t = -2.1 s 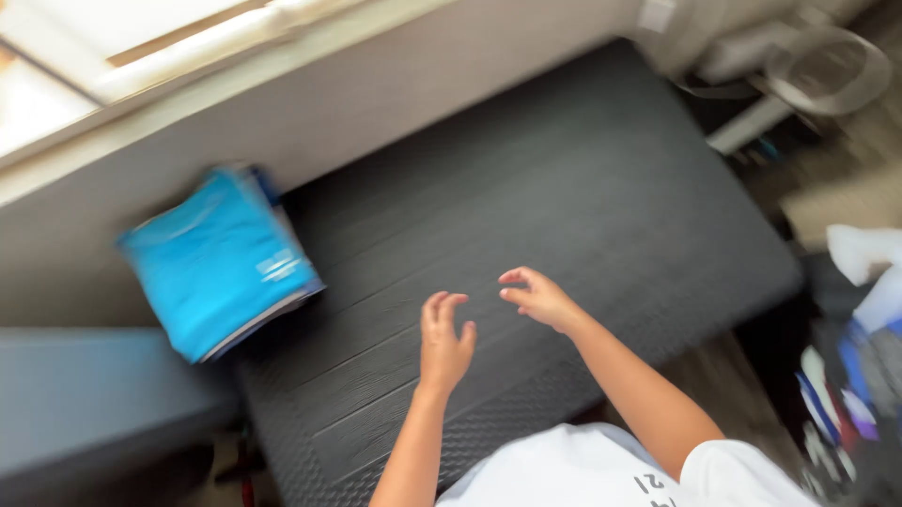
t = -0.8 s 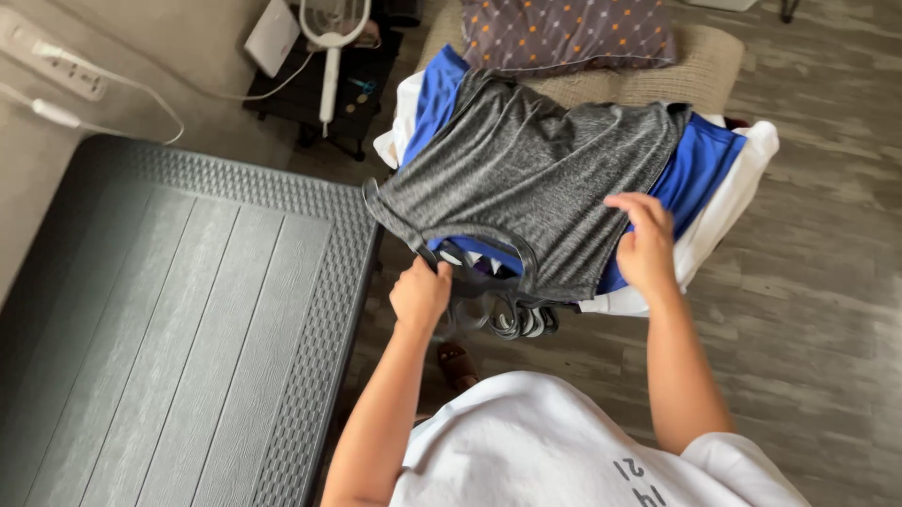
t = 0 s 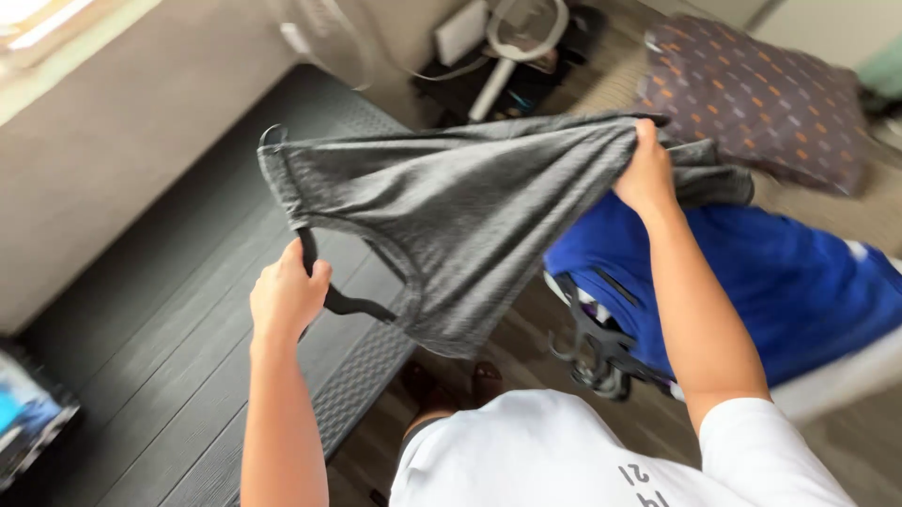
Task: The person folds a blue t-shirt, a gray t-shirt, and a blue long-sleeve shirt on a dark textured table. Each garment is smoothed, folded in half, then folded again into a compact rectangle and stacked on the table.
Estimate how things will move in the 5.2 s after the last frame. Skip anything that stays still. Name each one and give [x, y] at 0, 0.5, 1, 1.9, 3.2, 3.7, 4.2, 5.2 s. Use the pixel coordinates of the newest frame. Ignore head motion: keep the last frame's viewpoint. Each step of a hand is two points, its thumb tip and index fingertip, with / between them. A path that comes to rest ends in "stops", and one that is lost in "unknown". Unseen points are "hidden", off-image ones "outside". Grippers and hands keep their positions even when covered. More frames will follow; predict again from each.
gray heathered sleeveless shirt: [465, 211] [250, 332] [279, 355] [250, 380] outside outside outside [160, 471]
dark gray plastic hanger: [331, 299] [115, 401] [171, 371] [254, 304] outside outside outside hidden
left hand: [317, 265]/[304, 253] [127, 356]/[97, 326] [202, 363]/[196, 363] [211, 406]/[178, 400] outside outside outside [188, 482]/[202, 469]
right hand: [606, 157]/[628, 129] [322, 278]/[281, 231] [260, 283]/[255, 277] [317, 251]/[323, 251] outside outside [321, 506]/outside [277, 370]/[278, 366]

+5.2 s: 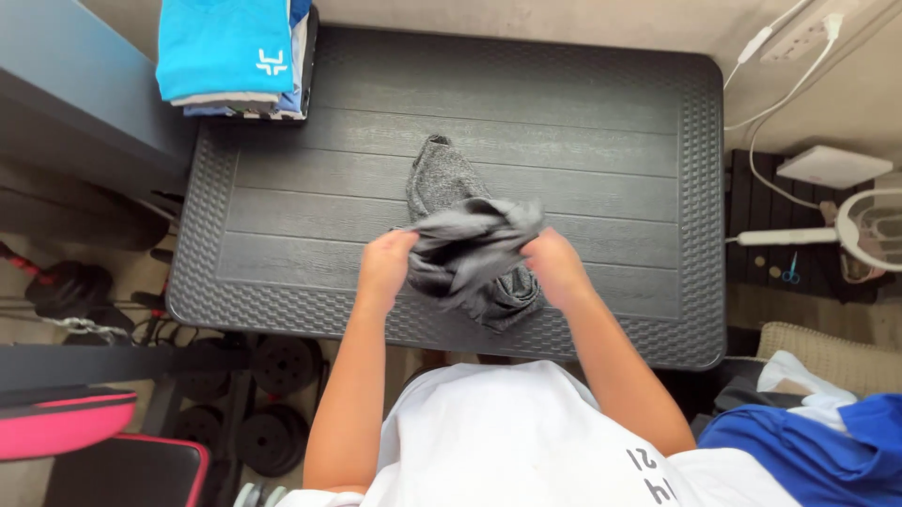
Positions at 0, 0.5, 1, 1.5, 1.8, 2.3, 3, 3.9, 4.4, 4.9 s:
gray heathered sleeveless shirt: [472, 242] [438, 231] [489, 221] [497, 221] [532, 244] [477, 206] [495, 228] [507, 225] [522, 188] [521, 170]
left hand: [411, 237]/[418, 236] [367, 199]/[378, 194] [465, 248]/[461, 240] [496, 232]/[475, 213] [471, 243]/[481, 253] [417, 201]/[464, 175] [418, 211]/[403, 196] [404, 197]/[399, 170] [352, 182]/[350, 173] [376, 213]/[374, 171]
right hand: [527, 243]/[520, 236] [497, 246]/[516, 248] [580, 210]/[527, 196] [517, 266]/[515, 215] [633, 241]/[570, 208] [559, 229]/[574, 197] [576, 218]/[551, 211] [604, 200]/[621, 192] [697, 160]/[688, 166] [633, 177]/[642, 164]

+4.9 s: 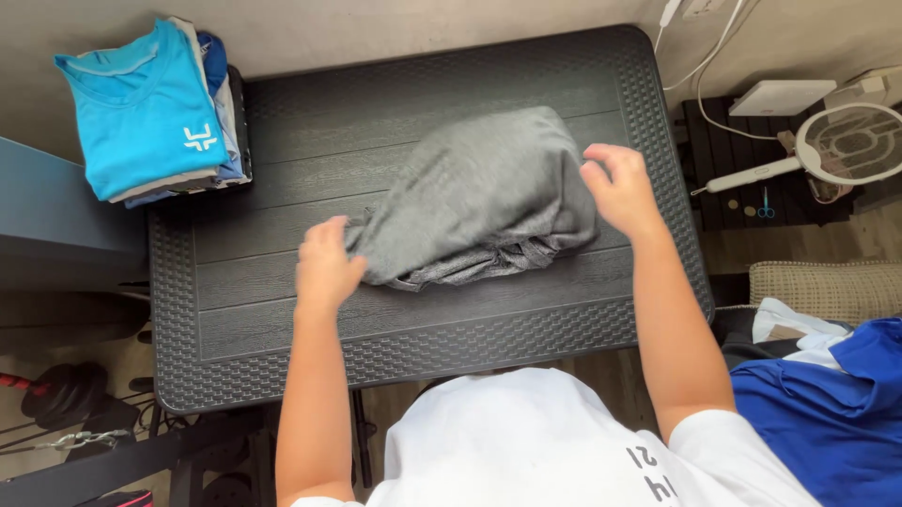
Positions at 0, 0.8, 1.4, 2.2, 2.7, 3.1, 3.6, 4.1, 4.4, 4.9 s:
gray heathered sleeveless shirt: [476, 197] [503, 216] [516, 246] [511, 208] [469, 75] [472, 176] [463, 200] [460, 215] [457, 215] [453, 187]
left hand: [355, 262]/[342, 223] [501, 318]/[493, 297] [424, 222]/[422, 216] [350, 163]/[362, 163] [86, 70]/[87, 64] [317, 291]/[307, 288] [302, 340]/[298, 339] [335, 359]/[336, 344] [341, 356]/[333, 338] [344, 347]/[340, 349]
right hand: [586, 167]/[591, 152] [493, 250]/[507, 238] [600, 242]/[610, 232] [716, 212]/[729, 184] outside [630, 255]/[609, 226] [629, 276]/[632, 260] [605, 329]/[601, 307] [556, 263]/[568, 238] [338, 187]/[315, 186]

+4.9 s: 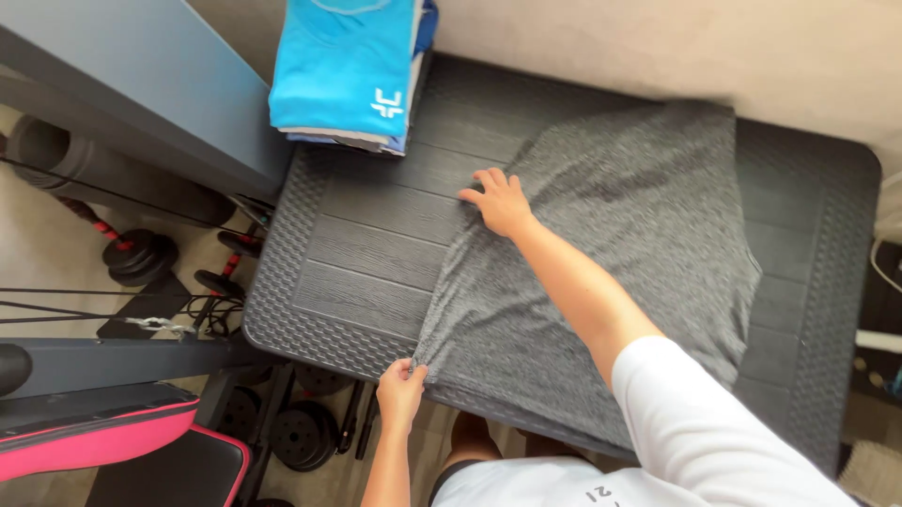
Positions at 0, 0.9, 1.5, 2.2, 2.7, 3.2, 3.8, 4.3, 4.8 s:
gray heathered sleeveless shirt: [606, 261] [625, 323] [559, 337] [601, 343] [618, 345] [625, 350] [624, 353] [629, 358] [614, 369]
left hand: [423, 365]/[417, 361] [586, 375]/[599, 356] [532, 448]/[549, 427] [545, 441]/[555, 422] [540, 438]/[546, 419] [540, 438]/[545, 419] [541, 443]/[549, 427] [496, 409]/[498, 371] [398, 432]/[410, 419]
right hand: [486, 205]/[465, 195] [616, 411]/[630, 390] [578, 347]/[595, 320] [699, 413]/[718, 387] [801, 444]/[797, 423] [752, 467]/[763, 449] [790, 469]/[787, 461] [757, 424]/[784, 429] [802, 423]/[806, 419]

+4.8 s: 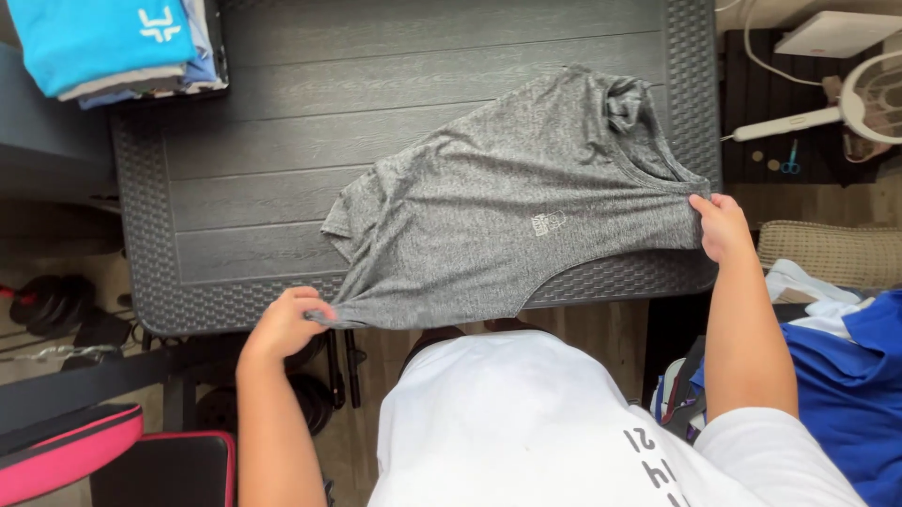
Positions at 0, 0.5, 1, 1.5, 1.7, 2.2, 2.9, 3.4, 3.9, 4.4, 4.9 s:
gray heathered sleeveless shirt: [507, 204] [513, 197] [521, 191] [518, 202] [518, 202] [519, 201] [507, 81] [477, 161] [460, 167] [452, 143] [463, 152]
left hand: [322, 330]/[330, 315] [372, 287]/[340, 283] [315, 265]/[331, 250] [333, 276]/[327, 271] [326, 276]/[331, 272] [324, 257]/[322, 260] [26, 46]/[54, 41] outside/[24, 125] [269, 87]/[260, 88] [291, 93]/[281, 76] [479, 267]/[484, 244]
right hand: [691, 193]/[697, 190] [695, 191]/[688, 199] [729, 170]/[712, 162] [723, 195]/[713, 208] [718, 192]/[709, 196] [732, 174]/[722, 184] outside outside [707, 28]/[709, 36] [685, 90]/[686, 101] [671, 152]/[670, 157]

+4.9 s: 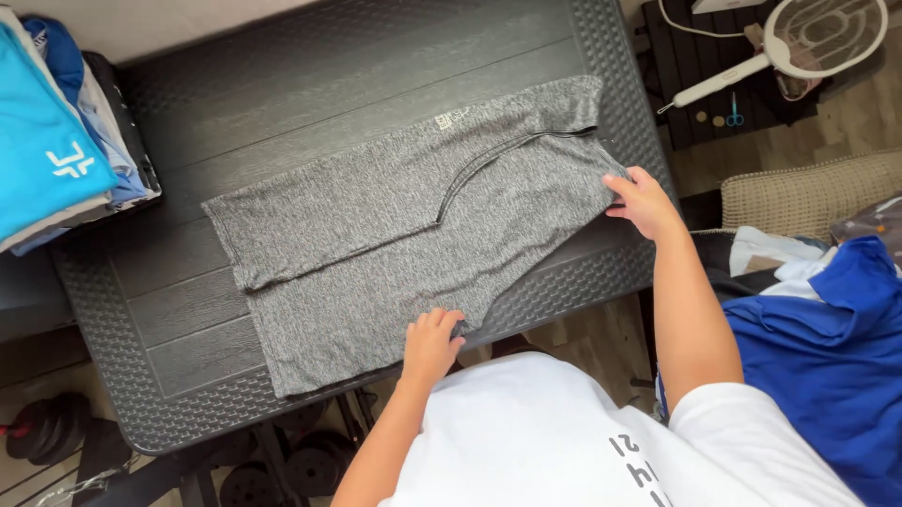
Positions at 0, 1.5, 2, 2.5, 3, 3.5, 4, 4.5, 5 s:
gray heathered sleeveless shirt: [416, 232] [425, 244] [411, 242] [417, 237] [414, 240] [417, 249] [426, 243] [434, 252] [433, 254]
left hand: [462, 341]/[461, 317] [480, 297]/[482, 282] [574, 239]/[558, 223] [587, 220]/[584, 222] [605, 270]/[608, 253] [550, 290]/[550, 276] [326, 386]/[274, 387] [302, 401]/[270, 392] [297, 427]/[292, 412]
right hand: [611, 180]/[612, 181] [592, 230]/[593, 226] [596, 239]/[595, 234] [620, 209]/[627, 190] [635, 179]/[621, 174] [623, 209]/[643, 195] [632, 241]/[646, 228] [650, 241]/[656, 230] [650, 258]/[643, 246]

